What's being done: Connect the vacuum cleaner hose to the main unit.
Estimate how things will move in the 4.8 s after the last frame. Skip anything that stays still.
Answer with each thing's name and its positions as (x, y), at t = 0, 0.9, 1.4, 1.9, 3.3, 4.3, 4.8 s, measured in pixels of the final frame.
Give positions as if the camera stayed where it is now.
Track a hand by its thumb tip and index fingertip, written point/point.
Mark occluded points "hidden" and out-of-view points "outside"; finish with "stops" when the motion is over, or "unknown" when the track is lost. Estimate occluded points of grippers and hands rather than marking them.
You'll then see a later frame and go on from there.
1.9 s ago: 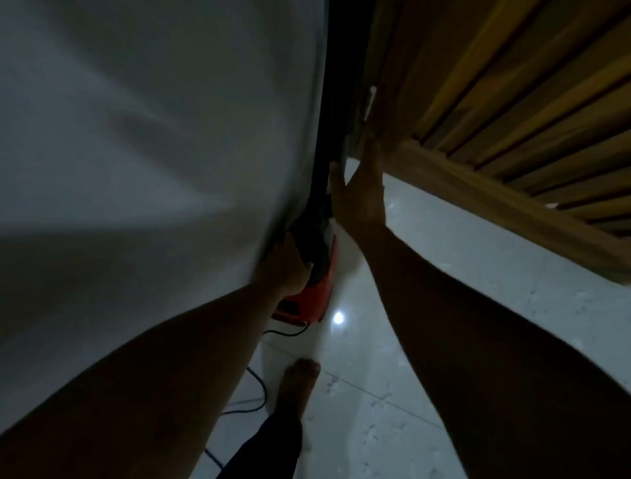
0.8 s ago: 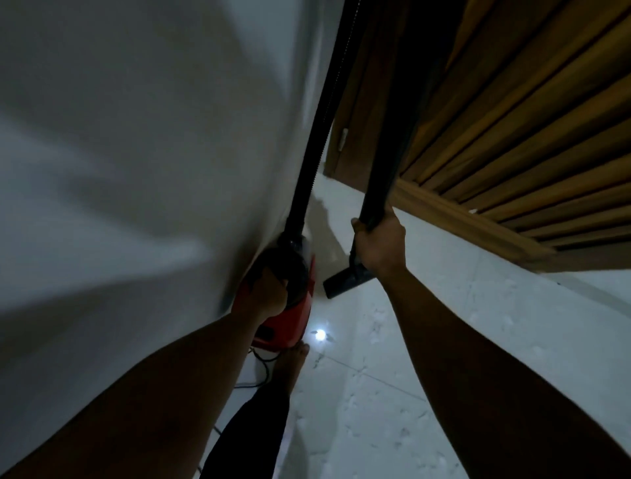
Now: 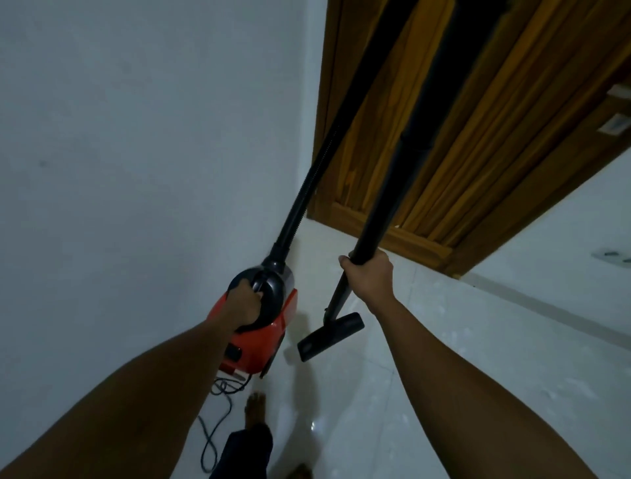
red and black vacuum cleaner body: (256, 321) hidden hidden outside outside stops
black vacuum wand with hose and floor nozzle: (386, 207) outside outside outside outside outside outside
right hand: (341, 257)/(354, 253) outside outside outside outside outside outside

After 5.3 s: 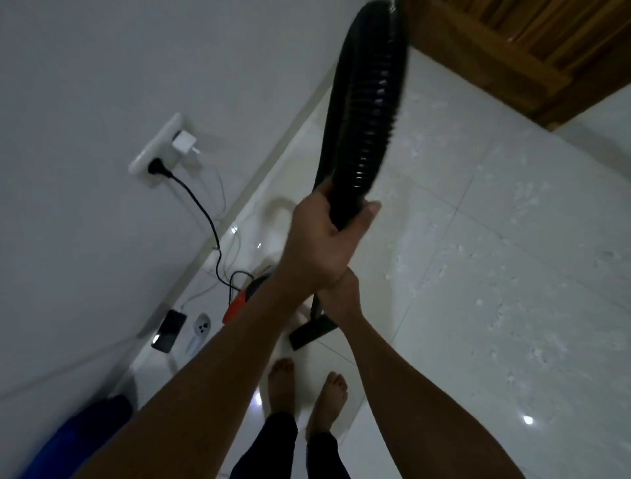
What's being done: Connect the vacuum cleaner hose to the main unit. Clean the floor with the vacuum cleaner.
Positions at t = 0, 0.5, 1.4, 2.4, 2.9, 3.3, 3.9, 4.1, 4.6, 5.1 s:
black vacuum wand with hose and floor nozzle: (343, 212) (335, 334) (312, 438) (313, 363) (317, 326) (337, 292) (369, 215) (382, 192) (413, 135) (431, 77)
left hand: (370, 207)/(361, 199) (389, 290)/(305, 157) outside outside (291, 469)/(275, 393) (313, 417)/(320, 338) (354, 300)/(350, 261) (370, 268)/(365, 234) (409, 191)/(401, 165) (421, 110)/(422, 92)
right hand: (313, 275)/(318, 275) (347, 316)/(312, 304) (292, 369)/(273, 372) (287, 358)/(276, 366) (299, 340)/(284, 338) (324, 309)/(309, 319) (350, 246)/(360, 232) (366, 222)/(375, 214) (397, 163)/(403, 162) (410, 112)/(416, 115)

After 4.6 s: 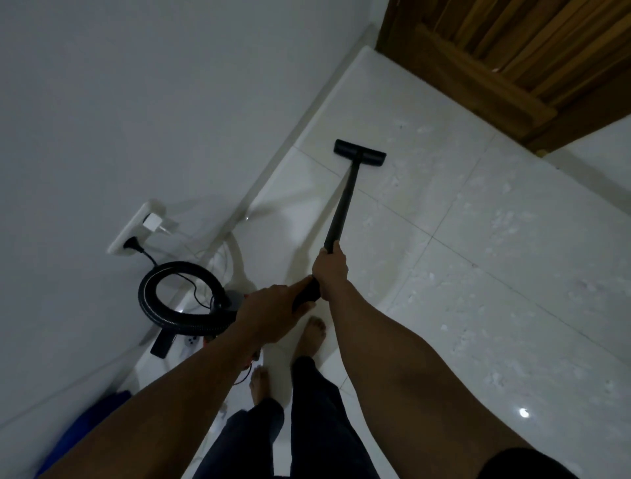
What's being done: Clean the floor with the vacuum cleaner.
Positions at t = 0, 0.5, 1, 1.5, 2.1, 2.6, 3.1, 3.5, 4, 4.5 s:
black vacuum wand with hose and floor nozzle: (334, 232) (352, 181) (360, 104) (361, 69) (357, 54) (362, 67) (360, 143) (348, 253) (312, 339) (229, 477)
left hand: (310, 297)/(312, 269) (324, 232)/(332, 209) (332, 141)/(336, 129) (327, 90)/(332, 90) (333, 77)/(337, 67) (341, 104)/(345, 92) (338, 193)/(346, 180) (332, 331)/(338, 294) (291, 436)/(296, 389) outside
right hand: (325, 249)/(337, 241) (340, 203)/(351, 198) (345, 129)/(358, 128) (347, 96)/(359, 101) (345, 79)/(355, 82) (348, 93)/(356, 93) (347, 165)/(352, 162) (335, 267)/(340, 259) (304, 346)/(308, 336) (223, 464)/(232, 447)

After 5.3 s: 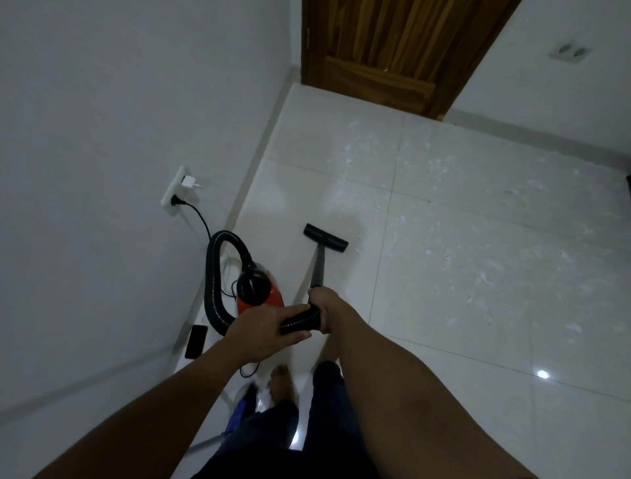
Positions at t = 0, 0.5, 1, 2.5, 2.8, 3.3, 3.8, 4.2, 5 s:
black vacuum wand with hose and floor nozzle: (317, 278) (348, 230) (367, 186) (354, 96) (358, 80) (367, 71) (364, 66) (363, 72) (339, 118)
left hand: (310, 331)/(312, 300) (350, 267)/(347, 248) (375, 214)/(370, 202) (351, 112)/(349, 112) (357, 93)/(354, 94) (358, 81)/(354, 85) (359, 77)/(355, 77) (357, 88)/(352, 83) (325, 150)/(326, 140)
right hand: (309, 293)/(307, 299) (340, 248)/(340, 252) (357, 208)/(358, 213) (345, 116)/(353, 117) (352, 100)/(360, 100) (357, 89)/(365, 92) (354, 83)/(363, 86) (354, 90)/(358, 94) (328, 140)/(339, 143)

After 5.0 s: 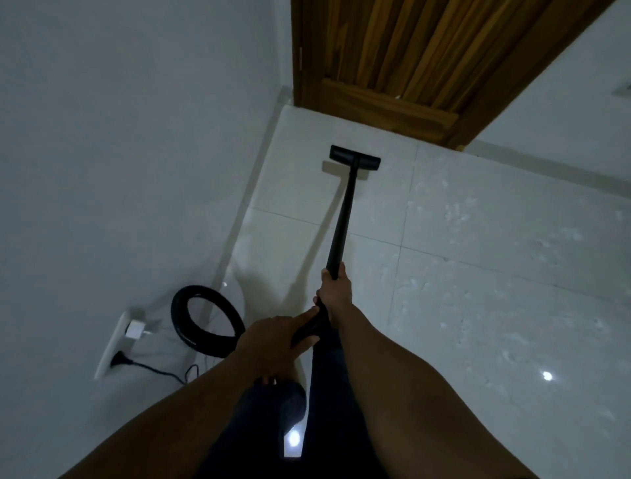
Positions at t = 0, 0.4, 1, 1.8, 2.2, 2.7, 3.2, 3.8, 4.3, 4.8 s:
black vacuum wand with hose and floor nozzle: (337, 249) (346, 348) outside outside (371, 472) (392, 371) (426, 277) (423, 211) (410, 148) (409, 138)
left hand: (315, 334)/(318, 303) (326, 462)/(327, 404) outside outside outside (390, 471)/(391, 423) (439, 343)/(432, 313) (432, 259)/(421, 235) (412, 180)/(408, 168) (403, 166)/(402, 155)
right hand: (322, 270)/(337, 262) (330, 359)/(334, 348) outside outside (358, 472)/(352, 469) (376, 380)/(374, 377) (410, 293)/(410, 292) (407, 229)/(408, 229) (398, 173)/(399, 173) (395, 163)/(404, 163)

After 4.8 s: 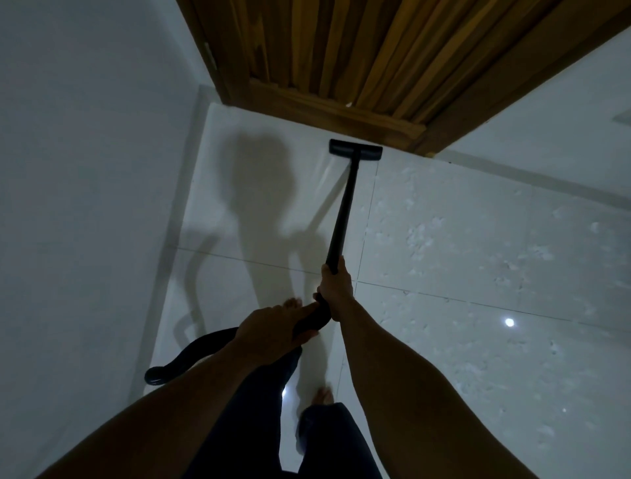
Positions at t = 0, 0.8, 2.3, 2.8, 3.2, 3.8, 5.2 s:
black vacuum wand with hose and floor nozzle: (337, 242) (323, 274) outside outside outside outside outside
left hand: (316, 323)/(320, 291) (305, 363)/(309, 326) outside outside outside outside outside
right hand: (323, 265)/(338, 253) (313, 291)/(316, 284) outside outside outside outside outside

